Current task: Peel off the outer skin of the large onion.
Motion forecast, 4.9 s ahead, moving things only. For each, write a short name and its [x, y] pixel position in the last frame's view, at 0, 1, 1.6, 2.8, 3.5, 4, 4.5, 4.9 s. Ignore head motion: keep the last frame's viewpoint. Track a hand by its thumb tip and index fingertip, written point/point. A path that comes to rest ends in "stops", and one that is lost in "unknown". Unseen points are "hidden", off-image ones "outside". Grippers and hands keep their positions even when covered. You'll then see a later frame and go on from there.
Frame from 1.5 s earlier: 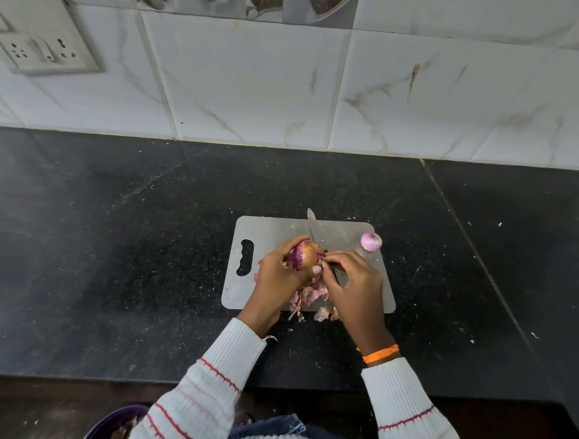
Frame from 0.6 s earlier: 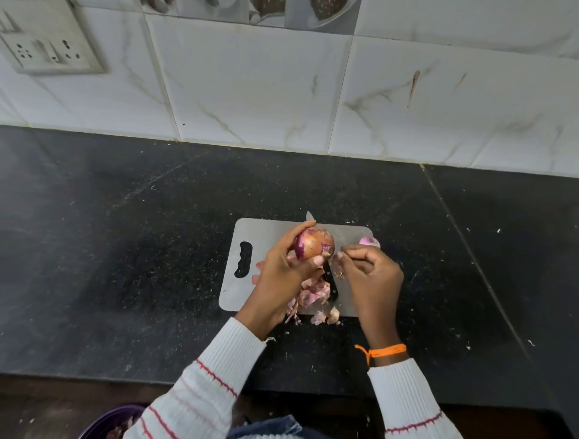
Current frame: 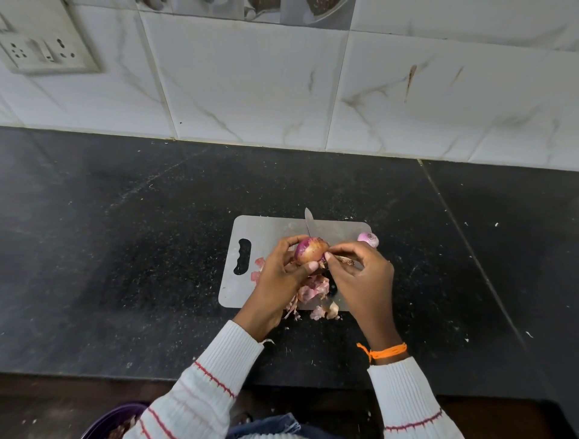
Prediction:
left hand: [317, 263]/[313, 240] [320, 269]/[316, 247] [320, 268]/[315, 246] [300, 250]/[308, 247] [297, 246]/[309, 250] [304, 250]/[311, 240] [306, 253]/[314, 242] [317, 260]/[314, 246]
right hand: [329, 254]/[329, 248] [331, 260]/[332, 254] [343, 258]/[339, 251] [340, 270]/[340, 268] [354, 255]/[338, 237] [323, 255]/[324, 249] [335, 255]/[331, 249] [324, 255]/[323, 254]

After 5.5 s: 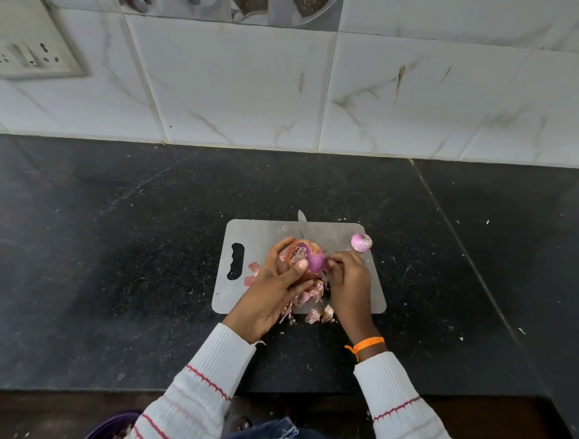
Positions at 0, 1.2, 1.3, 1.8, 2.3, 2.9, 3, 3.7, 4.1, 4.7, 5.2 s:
large red onion: [307, 258] [300, 264] [302, 266] [304, 259] [299, 261] [300, 258] [302, 260] [299, 264] stops
left hand: [308, 261]/[301, 238] [309, 265]/[297, 248] [308, 266]/[297, 249] [304, 264]/[305, 240] [302, 264]/[300, 236] [312, 274]/[300, 243] [316, 276]/[301, 242] [316, 278]/[299, 244] [315, 274]/[293, 244] [312, 274]/[293, 247] [310, 277]/[291, 250]
right hand: [335, 261]/[326, 258] [317, 259]/[318, 257] [319, 259]/[319, 258] [344, 261]/[342, 262] [309, 255]/[313, 249] [336, 259]/[325, 255] [330, 254]/[321, 250] [315, 265]/[314, 252] [314, 257]/[318, 259] [332, 264]/[321, 258] [313, 261]/[313, 258]

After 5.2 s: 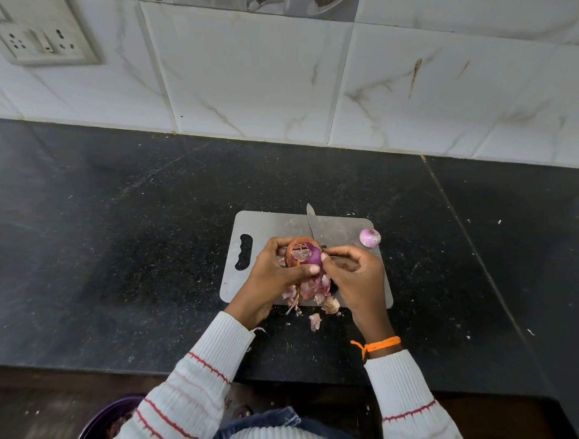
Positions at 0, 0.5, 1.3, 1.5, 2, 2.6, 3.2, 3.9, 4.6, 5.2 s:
left hand: [319, 269]/[300, 242] [322, 267]/[303, 244] [316, 270]/[305, 239] [317, 272]/[307, 240] [318, 276]/[308, 243] [311, 261]/[305, 247] [307, 260]/[309, 249] [310, 259]/[310, 249] [309, 253]/[304, 240] [304, 256]/[305, 246]
right hand: [322, 254]/[322, 250] [322, 249]/[322, 253] [325, 253]/[323, 243] [320, 257]/[323, 244] [333, 258]/[327, 248] [351, 261]/[341, 273] [326, 258]/[325, 252] [341, 248]/[339, 264] [311, 266]/[312, 239] [318, 270]/[316, 243]

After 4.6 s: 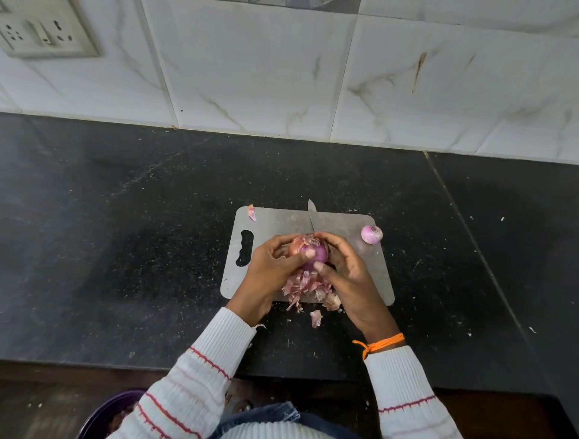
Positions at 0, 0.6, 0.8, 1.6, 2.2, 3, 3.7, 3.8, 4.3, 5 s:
large red onion: [309, 252] [315, 257] [315, 258] [319, 259] [323, 252] [331, 256] [328, 253] [329, 252] [332, 255] [326, 253]
left hand: [311, 249]/[306, 237] [305, 253]/[306, 243] [305, 256]/[308, 243] [304, 247]/[302, 248] [290, 241]/[293, 245] [324, 254]/[320, 235] [299, 242]/[299, 241] [301, 242]/[305, 234] [319, 249]/[320, 236] [312, 244]/[312, 238]
right hand: [313, 263]/[314, 235] [320, 267]/[318, 240] [316, 269]/[315, 241] [301, 273]/[322, 238] [319, 265]/[320, 238] [312, 273]/[333, 232] [309, 270]/[334, 233] [310, 271]/[335, 233] [314, 271]/[335, 232] [308, 269]/[329, 231]

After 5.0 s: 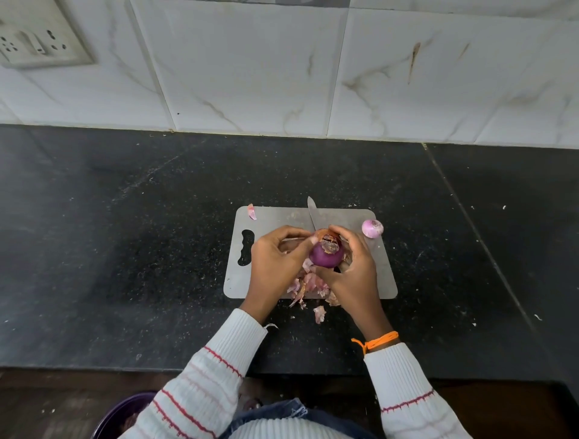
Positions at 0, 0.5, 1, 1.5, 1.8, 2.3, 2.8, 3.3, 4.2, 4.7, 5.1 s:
large red onion: [327, 249] [333, 248] [338, 248] [336, 250] [332, 251] [329, 250] [329, 247] [336, 251] [333, 254] [327, 251] [333, 254]
left hand: [312, 241]/[312, 234] [302, 235]/[308, 237] [294, 236]/[312, 223] [323, 243]/[323, 232] [316, 243]/[319, 238] [301, 236]/[309, 236] [296, 227]/[304, 230] [321, 242]/[322, 230] [321, 248]/[319, 238] [293, 238]/[299, 236] [319, 245]/[325, 233]
right hand: [309, 265]/[328, 226] [314, 265]/[338, 229] [323, 271]/[340, 226] [323, 273]/[332, 227] [316, 273]/[327, 228] [312, 273]/[328, 229] [318, 260]/[326, 231] [318, 267]/[330, 226] [318, 273]/[325, 231] [315, 274]/[322, 230] [320, 278]/[326, 228]

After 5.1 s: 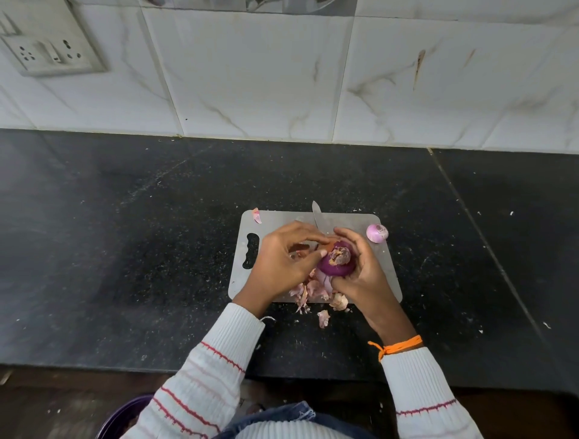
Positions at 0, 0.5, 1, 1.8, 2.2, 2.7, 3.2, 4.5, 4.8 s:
large red onion: [337, 258] [333, 262] [329, 263] [327, 267] [325, 261] [319, 251] [312, 254] [322, 266] [323, 264]
left hand: [323, 249]/[329, 237] [318, 256]/[320, 246] [316, 257]/[324, 241] [312, 260]/[312, 258] [306, 241]/[311, 241] [327, 265]/[322, 229] [330, 268]/[323, 228] [322, 268]/[325, 253] [321, 264]/[325, 255]
right hand: [324, 281]/[330, 232] [313, 285]/[324, 237] [315, 289]/[321, 241] [308, 289]/[318, 244] [311, 288]/[322, 244] [319, 273]/[331, 239] [332, 251]/[331, 246] [342, 244]/[335, 254] [346, 255]/[341, 246]

